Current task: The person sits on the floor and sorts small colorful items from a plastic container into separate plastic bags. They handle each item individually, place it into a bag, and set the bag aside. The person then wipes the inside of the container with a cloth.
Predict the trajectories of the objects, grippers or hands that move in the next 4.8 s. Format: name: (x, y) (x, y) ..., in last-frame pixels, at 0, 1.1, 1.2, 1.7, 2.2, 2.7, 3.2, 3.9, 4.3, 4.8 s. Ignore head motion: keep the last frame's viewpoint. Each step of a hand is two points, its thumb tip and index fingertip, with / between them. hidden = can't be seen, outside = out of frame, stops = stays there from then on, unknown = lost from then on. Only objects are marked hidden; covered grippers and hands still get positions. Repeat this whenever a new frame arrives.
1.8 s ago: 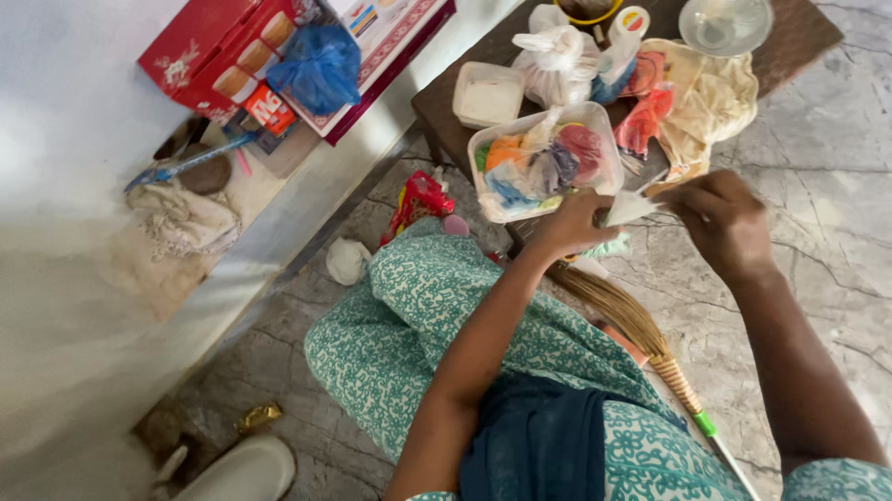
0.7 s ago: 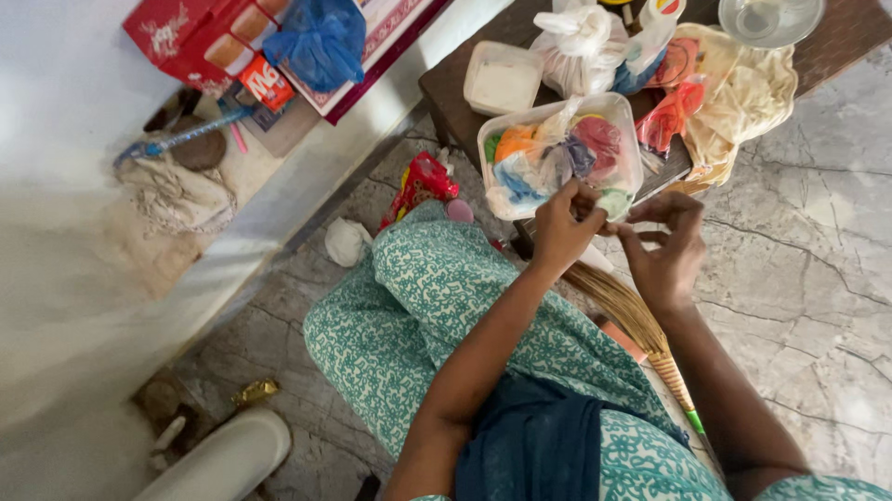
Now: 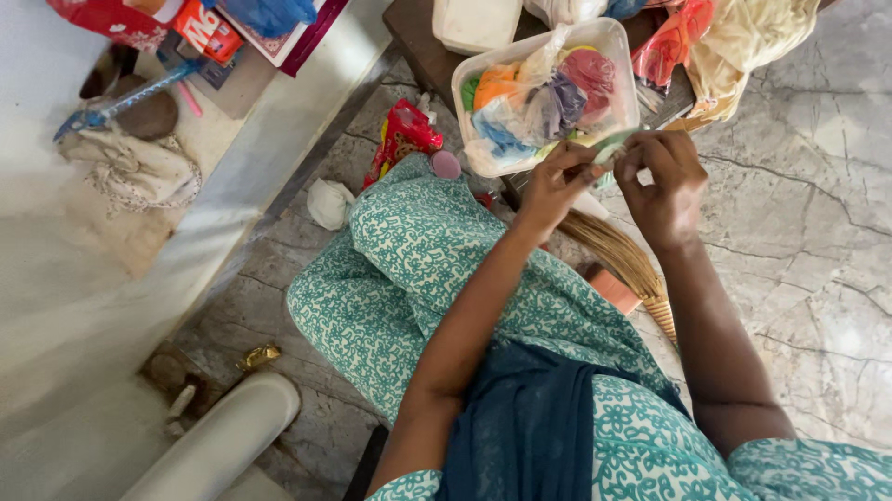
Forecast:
small bag of dark green powder: (609, 147) (677, 55) (676, 16) (662, 3) stops
small bag of purple powder: (555, 106) (555, 106) (555, 106) (543, 103) (564, 86) (568, 74) (570, 85) (554, 126) (565, 128) (638, 141)
left hand: (598, 170)/(600, 158) (566, 132)/(566, 95) (529, 134)/(527, 98) (501, 137)/(505, 120) (509, 137)/(512, 119) (553, 97)/(525, 45) (515, 62)/(515, 44) (555, 87)/(561, 59) (581, 111)/(575, 84) (591, 136)/(609, 109)
right hand: (622, 155)/(629, 155) (727, 29)/(735, 37) (713, 20)/(716, 26) (558, 103)/(557, 91) (603, 77)/(601, 69) (557, 87)/(582, 43) (645, 52)/(644, 33) (572, 97)/(577, 76) (597, 111)/(585, 83) (571, 141)/(567, 131)

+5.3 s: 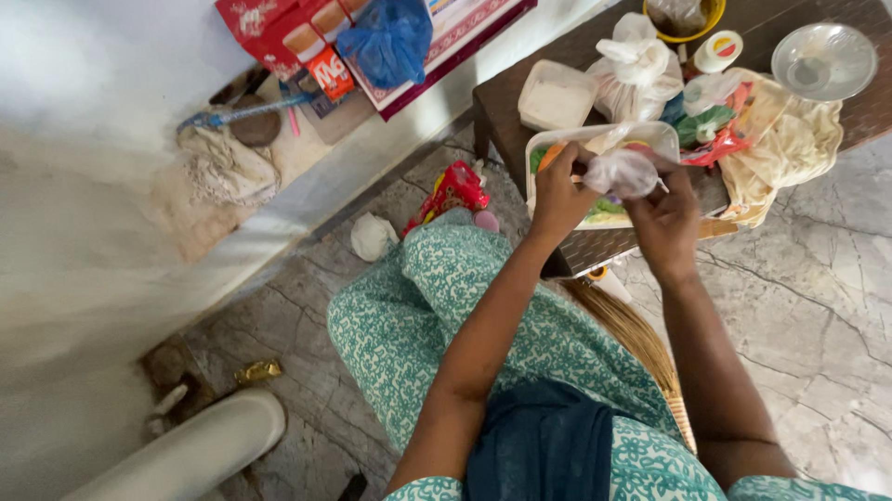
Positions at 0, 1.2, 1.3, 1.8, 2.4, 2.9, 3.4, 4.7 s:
small bag of purple powder: (619, 174) (605, 192) (602, 196) (656, 212) (667, 110) stops
small bag of blue powder: (565, 188) (565, 188) (565, 188) (565, 188) (565, 188) (574, 177) (551, 185) (575, 167)
left hand: (606, 172)/(593, 162) (591, 194)/(601, 200) (594, 201)/(600, 201) (657, 228)/(661, 211) (530, 173)/(534, 151) (525, 185)/(531, 169) (541, 199)/(544, 176) (599, 154)/(594, 153)
right hand: (621, 192)/(643, 156) (606, 205)/(615, 190) (609, 206)/(614, 194) (682, 195)/(689, 196) (654, 146)/(658, 141) (597, 166)/(610, 158) (567, 188)/(579, 170) (596, 186)/(611, 134)

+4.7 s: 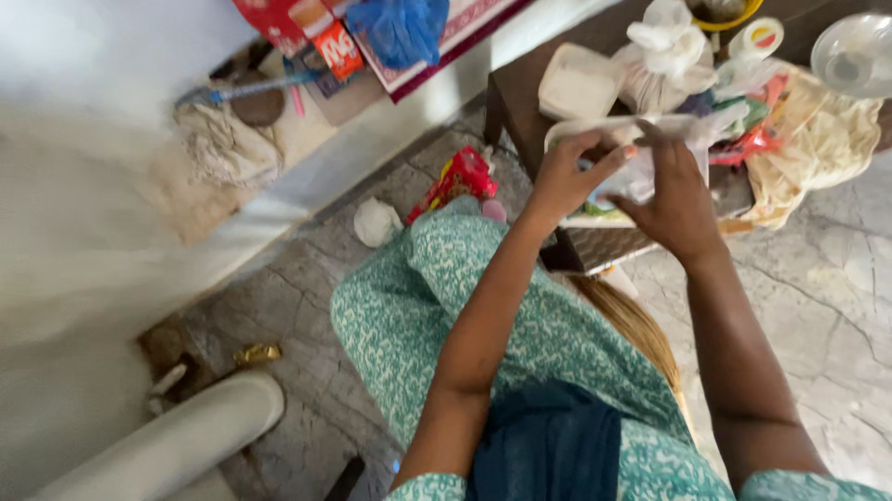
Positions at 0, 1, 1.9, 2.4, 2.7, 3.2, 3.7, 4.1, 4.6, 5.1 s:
small bag of blue powder: (613, 177) (609, 180) (618, 200) (583, 206) (587, 202) (600, 198) (593, 205) (589, 195) (588, 191) (651, 210)
left hand: (624, 156)/(618, 154) (586, 173)/(592, 151) (615, 199)/(621, 180) (584, 208)/(590, 182) (585, 206)/(590, 181) (599, 205)/(589, 173) (596, 200)/(593, 173) (592, 192)/(587, 163) (594, 194)/(600, 171) (637, 224)/(648, 203)
right hand: (621, 190)/(641, 137) (646, 202)/(645, 198) (642, 171)/(641, 164) (601, 205)/(621, 189) (596, 218)/(612, 193) (621, 189)/(629, 183) (614, 189)/(622, 187) (604, 201)/(613, 194) (607, 200)/(613, 194) (681, 197)/(683, 196)

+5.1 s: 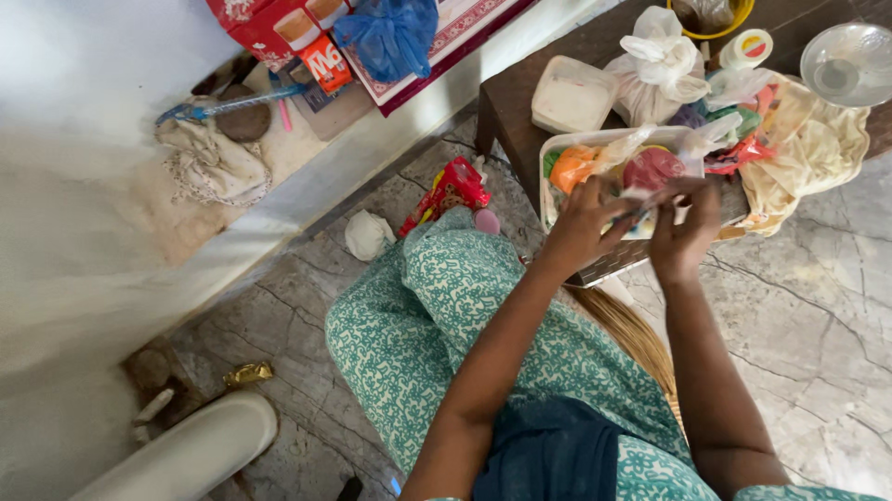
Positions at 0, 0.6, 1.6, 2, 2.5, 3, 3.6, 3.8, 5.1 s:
small bag of blue powder: (641, 212) (768, 89) stops
small bag of orange powder: (574, 167) (577, 167) (608, 177) (612, 191) (658, 168) (615, 194) (588, 196) (597, 201) (731, 94)
left hand: (627, 225)/(638, 203) (525, 184)/(524, 166) (626, 213)/(611, 152) (613, 197)/(610, 174) (641, 191)/(657, 179) (599, 196)/(614, 174) (587, 200)/(589, 183) (597, 204)/(599, 189) (537, 184)/(544, 162)
right hand: (671, 198)/(673, 196) (644, 149)/(643, 132) (616, 178)/(623, 157) (641, 190)/(649, 181) (611, 211)/(613, 189) (640, 187)/(647, 189) (593, 205)/(621, 189) (612, 195)/(632, 194) (766, 106)/(774, 111)

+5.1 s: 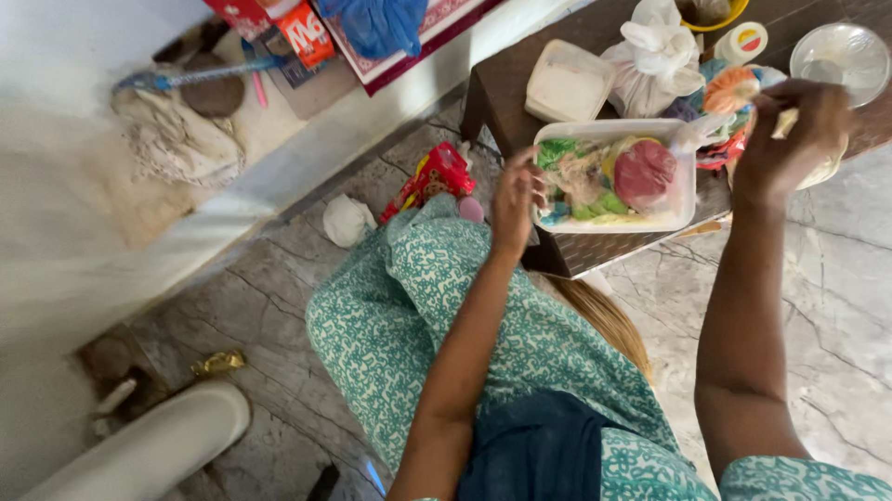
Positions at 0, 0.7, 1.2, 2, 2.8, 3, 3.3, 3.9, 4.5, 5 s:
small bag of light green powder: (602, 206) (594, 188) (614, 194) (630, 183) (698, 222) (634, 200) (609, 192) (604, 193) (613, 201) (693, 121)
left hand: (531, 174)/(538, 152) (524, 176)/(539, 167) (602, 214)/(595, 173) (628, 203)/(620, 181) (654, 207)/(672, 191) (629, 192)/(643, 177) (598, 169)/(601, 143) (606, 197)/(607, 191) (602, 201)/(608, 188) (584, 187)/(581, 148)
right hand: (762, 104)/(769, 110) (606, 171)/(618, 159) (652, 177)/(656, 169) (631, 191)/(632, 182) (623, 204)/(616, 191) (649, 181)/(642, 172) (615, 194)/(641, 158) (624, 179)/(631, 180) (625, 190)/(631, 187) (762, 145)/(760, 142)

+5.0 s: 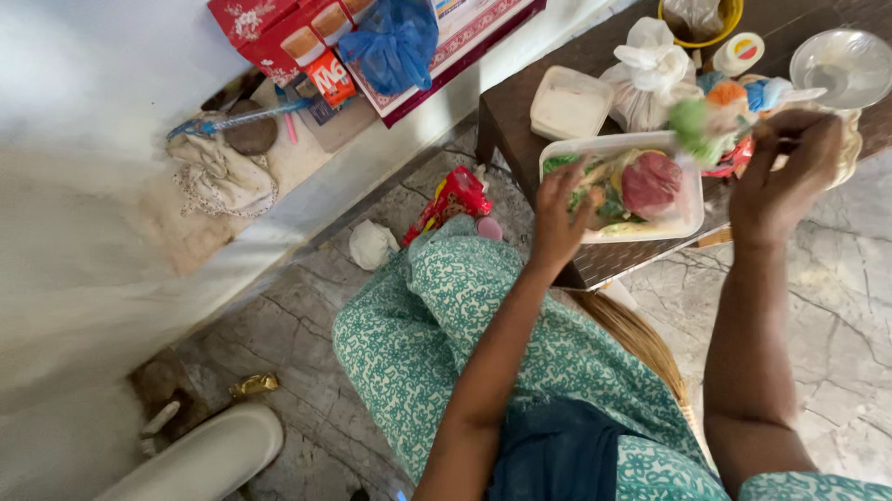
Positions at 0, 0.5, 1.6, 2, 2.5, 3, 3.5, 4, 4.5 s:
small bag of light green powder: (694, 125) (738, 57) stops
small bag of pink powder: (651, 182) (651, 182) (623, 192) (608, 195) (619, 210) (629, 199) (668, 253) (624, 208) (605, 214)
small yellow cup: (637, 174) (637, 174) (649, 171) stops
left hand: (590, 196)/(584, 159) (551, 196)/(554, 178) (549, 200)/(558, 190) (564, 202)/(570, 191) (609, 225)/(598, 174) (620, 200)/(615, 184) (635, 235)/(661, 229) (622, 194)/(618, 183) (605, 206)/(605, 189)
right hand: (764, 144)/(761, 141) (667, 194)/(679, 173) (634, 190)/(618, 154) (642, 182)/(639, 157) (655, 192)/(651, 180) (688, 180)/(688, 167) (632, 217)/(628, 210) (634, 203)/(643, 188) (619, 207)/(637, 206)

